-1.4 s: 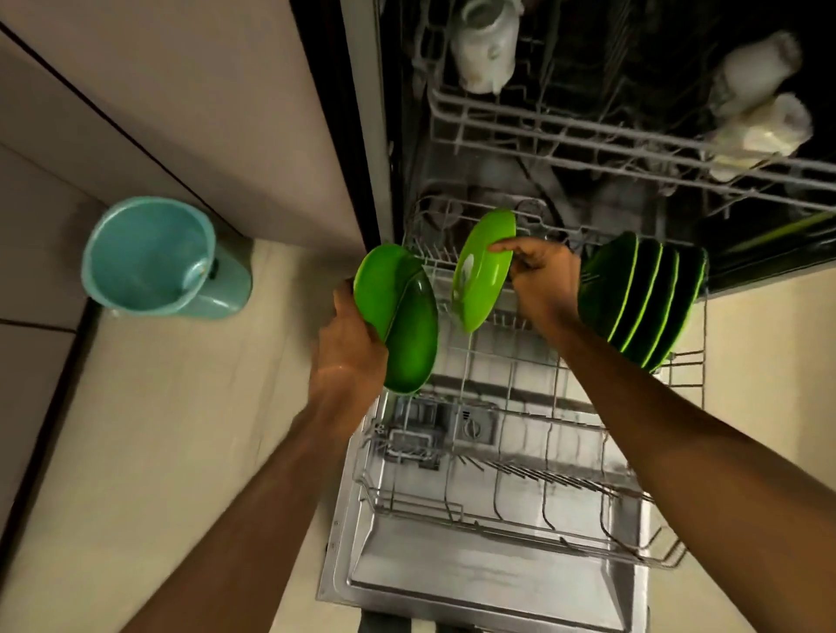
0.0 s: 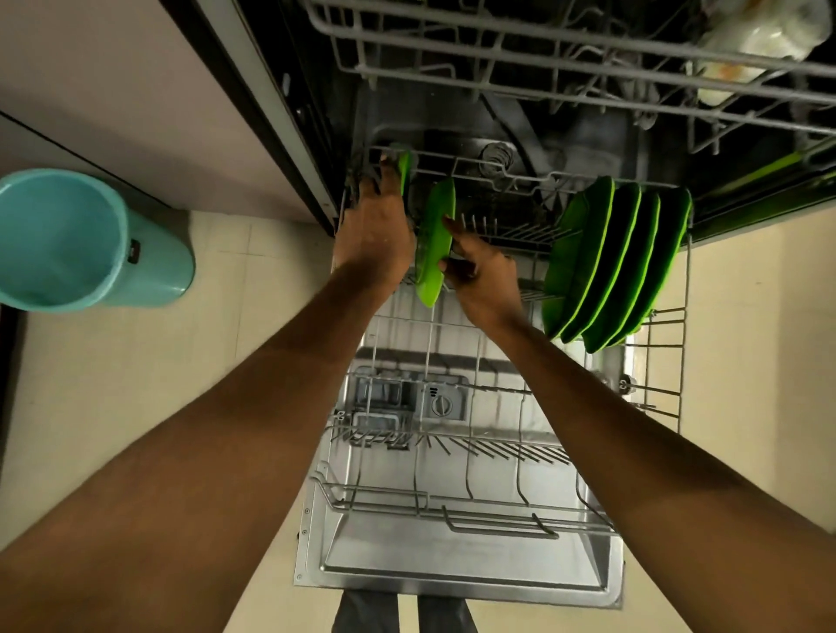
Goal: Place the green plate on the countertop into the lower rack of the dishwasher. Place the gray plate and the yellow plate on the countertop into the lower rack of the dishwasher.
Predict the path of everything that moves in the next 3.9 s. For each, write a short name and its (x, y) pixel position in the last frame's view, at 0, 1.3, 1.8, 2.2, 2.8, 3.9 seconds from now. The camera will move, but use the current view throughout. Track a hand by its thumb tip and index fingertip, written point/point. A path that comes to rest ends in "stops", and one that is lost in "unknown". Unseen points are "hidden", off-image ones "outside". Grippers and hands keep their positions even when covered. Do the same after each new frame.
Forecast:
small green plate: (404, 174) (410, 239) stops
left hand: (405, 216)/(389, 156) (142, 528)/(90, 401) unknown
right hand: (443, 262)/(450, 216) (323, 414)/(321, 338) unknown

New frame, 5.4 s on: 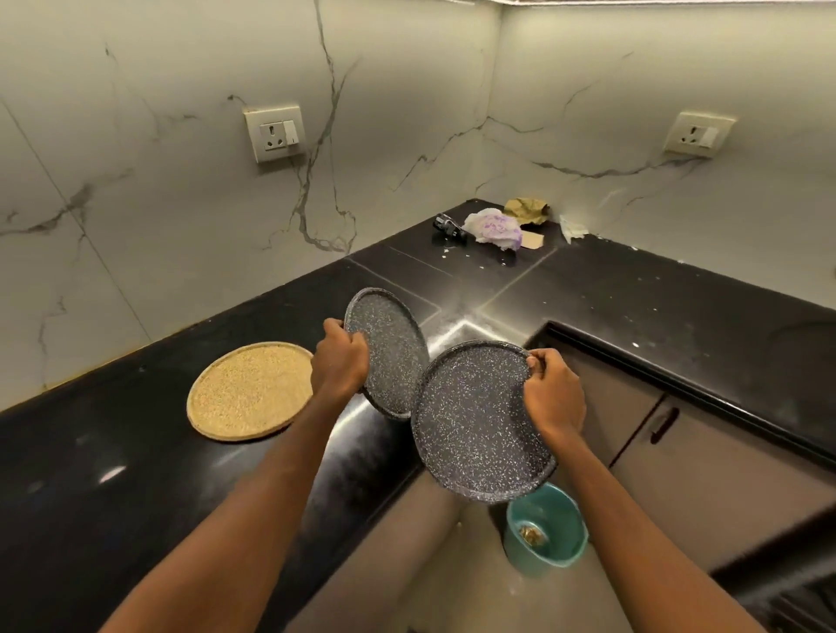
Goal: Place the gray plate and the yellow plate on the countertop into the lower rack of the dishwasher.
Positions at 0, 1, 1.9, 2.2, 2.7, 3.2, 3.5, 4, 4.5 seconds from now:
gray speckled plate: (388, 352) outside outside outside outside outside outside outside outside
gray speckled plate: (485, 420) outside outside outside outside outside outside outside outside
left hand: (354, 330)/(345, 330) outside outside outside outside outside outside outside outside
right hand: (536, 359)/(529, 355) outside outside outside outside outside outside outside outside

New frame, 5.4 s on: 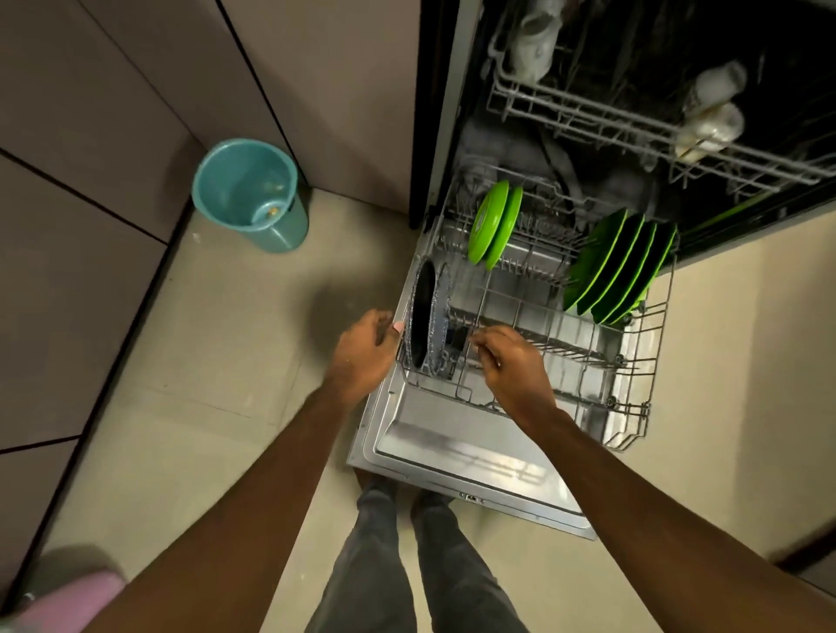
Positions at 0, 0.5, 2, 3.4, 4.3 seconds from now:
left hand: (398, 324)/(391, 316) (294, 326)/(275, 290) unknown
right hand: (480, 350)/(473, 339) (411, 298)/(404, 272) unknown

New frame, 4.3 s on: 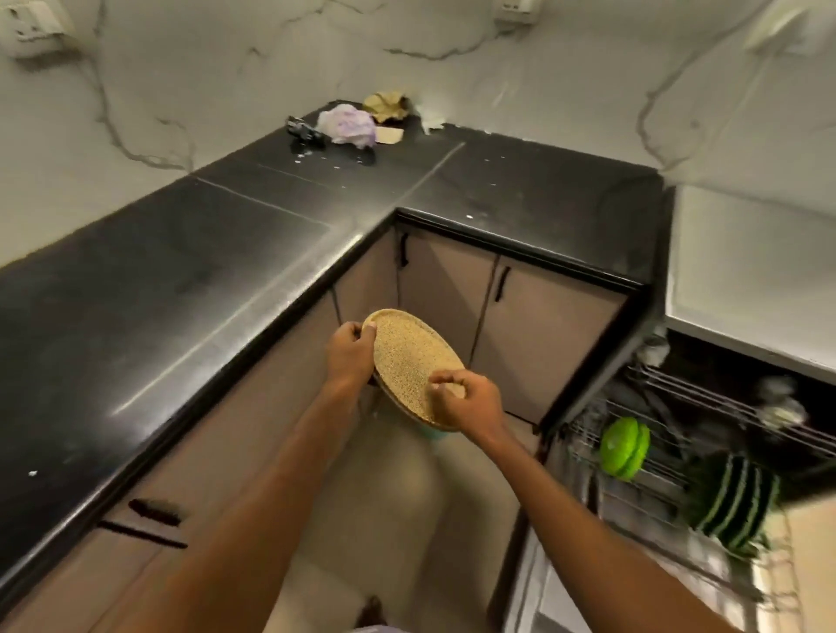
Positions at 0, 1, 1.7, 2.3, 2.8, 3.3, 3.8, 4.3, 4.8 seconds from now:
yellow speckled plate: (415, 367) (669, 510) (629, 528) (600, 527) (628, 398) stops
lower dishwasher wire rack: (673, 516) (673, 516) (673, 516) (673, 516) (673, 516) (669, 511) (672, 453) (669, 428) (675, 427)
left hand: (371, 321)/(376, 337) (639, 468)/(636, 478) (613, 495)/(614, 496) (605, 526)/(606, 530) (639, 597)/(635, 610) (637, 577)/(643, 583) (646, 491)/(652, 495) (656, 446)/(663, 448) (660, 449)/(667, 453)
right hand: (437, 388)/(431, 383) (710, 527)/(713, 525) (655, 526)/(657, 523) (618, 531)/(623, 529) outside (712, 630)/(710, 627) (706, 527)/(704, 525) (707, 480)/(708, 472) (713, 478)/(712, 473)

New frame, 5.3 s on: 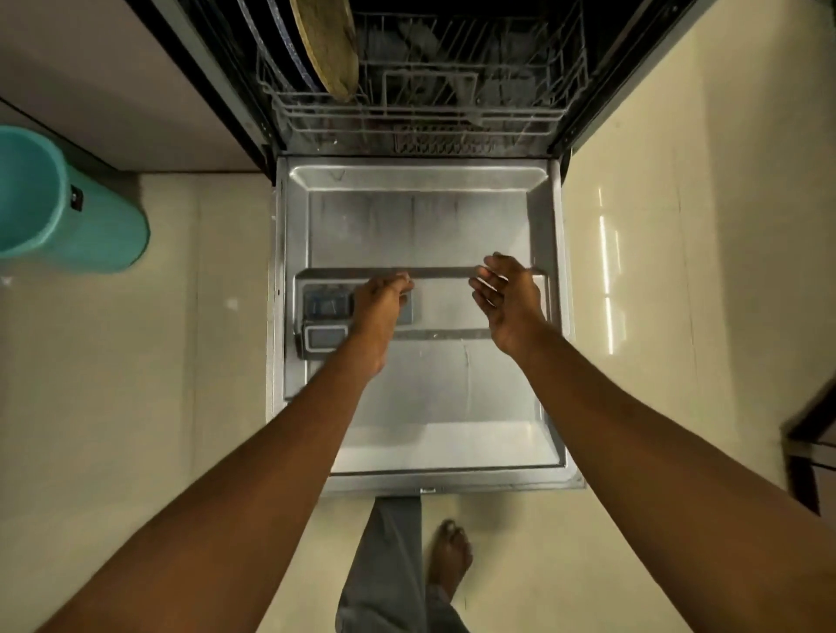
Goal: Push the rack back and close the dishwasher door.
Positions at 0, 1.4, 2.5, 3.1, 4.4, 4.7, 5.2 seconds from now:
dishwasher door: (421, 320) (428, 332) (482, 116) outside outside outside outside
left hand: (407, 281)/(414, 281) (328, 514)/(363, 495) (62, 62)/(116, 123) unknown
right hand: (490, 259)/(480, 259) (462, 517)/(457, 511) (762, 93)/(709, 141) unknown

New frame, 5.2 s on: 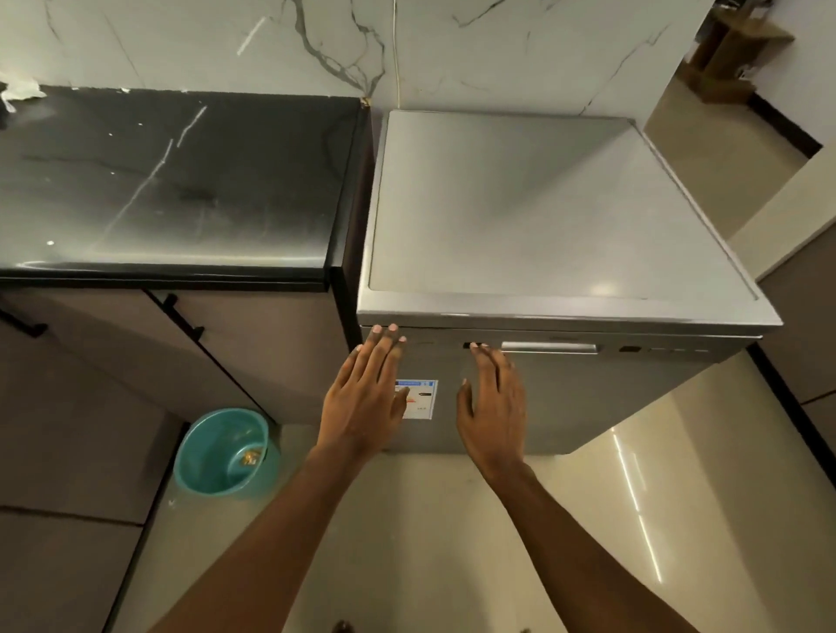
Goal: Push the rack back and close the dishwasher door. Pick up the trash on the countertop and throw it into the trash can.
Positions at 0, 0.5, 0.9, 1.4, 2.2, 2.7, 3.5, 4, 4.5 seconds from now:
left hand: (404, 392)/(397, 338) (373, 394)/(360, 353) (369, 398)/(355, 359) (354, 386)/(342, 345) (207, 296)/(156, 225) outside outside outside outside
right hand: (466, 385)/(477, 348) (391, 393)/(413, 354) (393, 384)/(408, 347) (396, 388)/(406, 348) (267, 266)/(270, 211) outside outside outside outside

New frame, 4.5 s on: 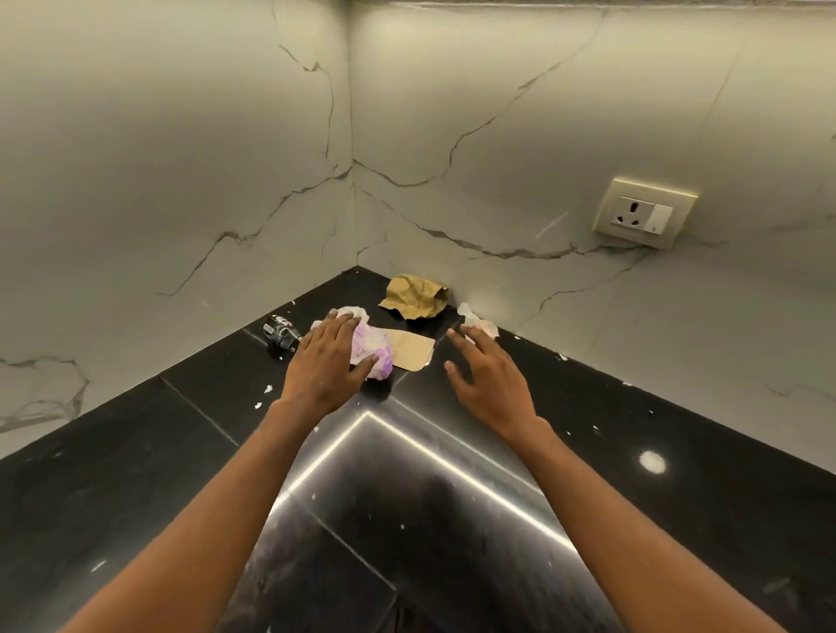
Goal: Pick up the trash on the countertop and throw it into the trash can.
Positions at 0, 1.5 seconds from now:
crumpled white and purple tissue: (362, 345) (400, 373)
beige cardboard scrap: (410, 348) (456, 373)
left hand: (374, 353)/(355, 313) (393, 383)/(389, 358)
right hand: (449, 363)/(453, 328) (466, 379)/(472, 377)

